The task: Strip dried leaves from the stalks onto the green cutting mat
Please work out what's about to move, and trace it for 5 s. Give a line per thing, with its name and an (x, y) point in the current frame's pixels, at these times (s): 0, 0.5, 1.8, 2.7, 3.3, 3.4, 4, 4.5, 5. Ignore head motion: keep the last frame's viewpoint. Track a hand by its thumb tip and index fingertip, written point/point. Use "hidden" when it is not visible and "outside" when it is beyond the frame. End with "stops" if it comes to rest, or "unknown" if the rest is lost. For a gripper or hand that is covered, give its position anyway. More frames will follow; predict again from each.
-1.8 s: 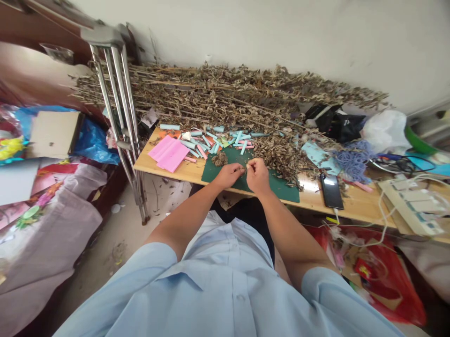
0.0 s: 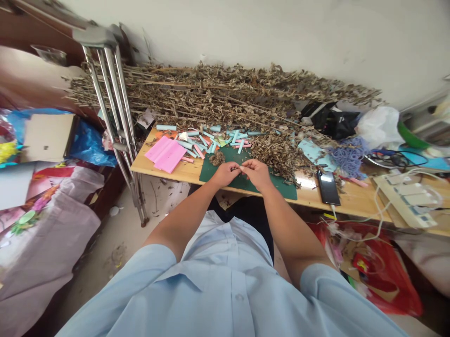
small dried leafy sprig: (240, 168) (246, 168) (241, 169) (232, 169) (231, 170) (232, 168) (242, 170) (238, 167) (236, 167)
left hand: (241, 170)/(241, 173) (240, 168)/(240, 171) (238, 170)/(240, 172) (236, 164)/(234, 165) (235, 163)/(233, 165) (235, 163)/(234, 165) (239, 165)/(237, 168) stops
right hand: (240, 167)/(242, 167) (246, 163)/(250, 162) (242, 165)/(245, 162) (235, 169)/(234, 167) (234, 175)/(229, 170) (237, 170)/(234, 166) (243, 167)/(244, 166) (240, 168)/(241, 161) (240, 167)/(236, 166)

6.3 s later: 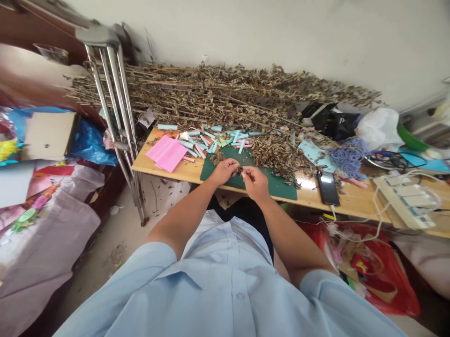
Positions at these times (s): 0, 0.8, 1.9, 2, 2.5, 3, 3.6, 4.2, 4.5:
right hand: (244, 174)/(243, 169) (238, 180)/(238, 172) (239, 167)/(236, 165) stops

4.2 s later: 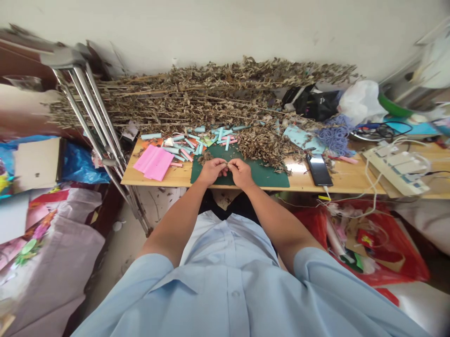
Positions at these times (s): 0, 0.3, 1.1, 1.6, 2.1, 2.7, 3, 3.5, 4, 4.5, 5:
small dried leafy sprig: (226, 166) (226, 165) (227, 165) (228, 165) (229, 165) (223, 166) (218, 168) (218, 168) (226, 167) stops
left hand: (227, 165)/(227, 164) (226, 164)/(226, 163) (228, 164)/(229, 162) (229, 165)/(229, 163) (228, 164)/(228, 163) (224, 160)/(225, 160) (220, 157)/(222, 160) (221, 159)/(222, 160) (225, 171)/(226, 162) (224, 166)/(225, 164) (222, 164)/(222, 162)
right hand: (230, 165)/(228, 166) (229, 163)/(228, 165) (230, 162)/(229, 164) (230, 163)/(230, 157) (232, 162)/(232, 159) (226, 168)/(221, 159) (221, 174)/(217, 169) (221, 171)/(217, 172) (229, 166)/(228, 164) stops

